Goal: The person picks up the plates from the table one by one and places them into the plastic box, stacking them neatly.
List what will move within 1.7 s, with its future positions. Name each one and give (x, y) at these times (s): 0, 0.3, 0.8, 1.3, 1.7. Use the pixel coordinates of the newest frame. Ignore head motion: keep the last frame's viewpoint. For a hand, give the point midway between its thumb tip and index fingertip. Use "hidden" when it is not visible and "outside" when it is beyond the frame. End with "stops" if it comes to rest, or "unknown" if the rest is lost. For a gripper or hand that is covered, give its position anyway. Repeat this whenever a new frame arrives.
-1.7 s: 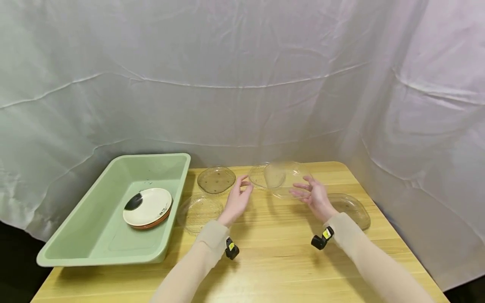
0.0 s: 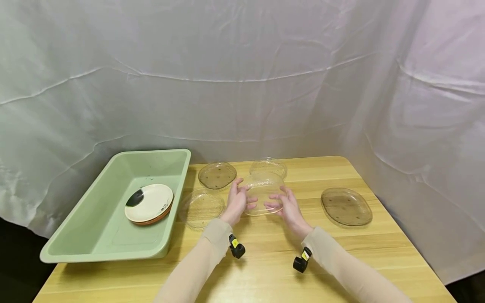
clear plastic plate: (263, 194) (263, 194) (263, 194) (259, 188) (248, 177)
left hand: (245, 183) (245, 185) (245, 186) (241, 177) (232, 167)

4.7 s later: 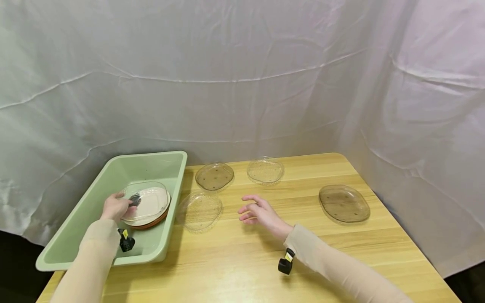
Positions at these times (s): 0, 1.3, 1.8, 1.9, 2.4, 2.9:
right hand: (246, 203) (247, 206) (246, 208) (246, 208) (254, 206) (273, 197)

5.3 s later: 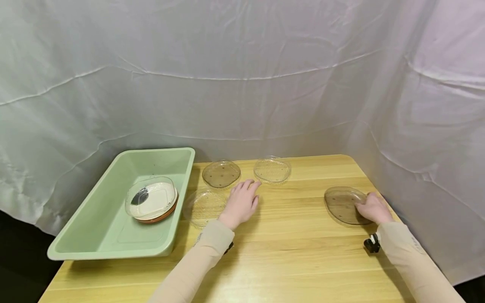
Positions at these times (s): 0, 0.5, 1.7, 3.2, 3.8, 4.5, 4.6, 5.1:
brown translucent plate: (349, 205) (342, 204) (327, 203) (291, 199) (278, 201) (275, 203) (275, 203) (271, 196)
left hand: (261, 189) (262, 190) (263, 191) (260, 180) (261, 182) (259, 186) (259, 185) (255, 180)
right hand: (364, 202) (361, 203) (342, 199) (304, 192) (295, 193) (291, 193) (291, 192) (295, 189)

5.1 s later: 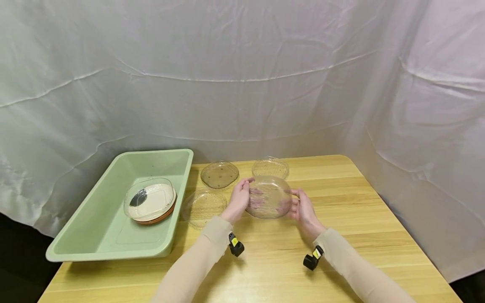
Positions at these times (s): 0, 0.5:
brown translucent plate: (269, 196) (261, 183)
left hand: (253, 181) (246, 169)

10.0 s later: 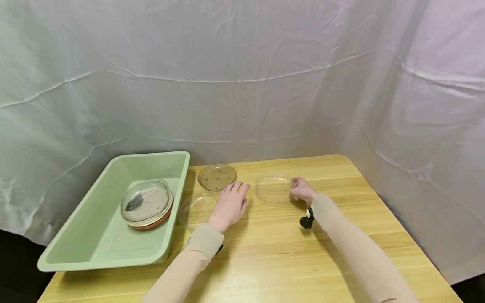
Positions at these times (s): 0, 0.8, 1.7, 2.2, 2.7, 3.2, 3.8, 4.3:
clear plastic plate: (275, 188) (277, 193) (282, 197) (287, 199) (288, 201) (287, 202) (282, 200) (275, 199)

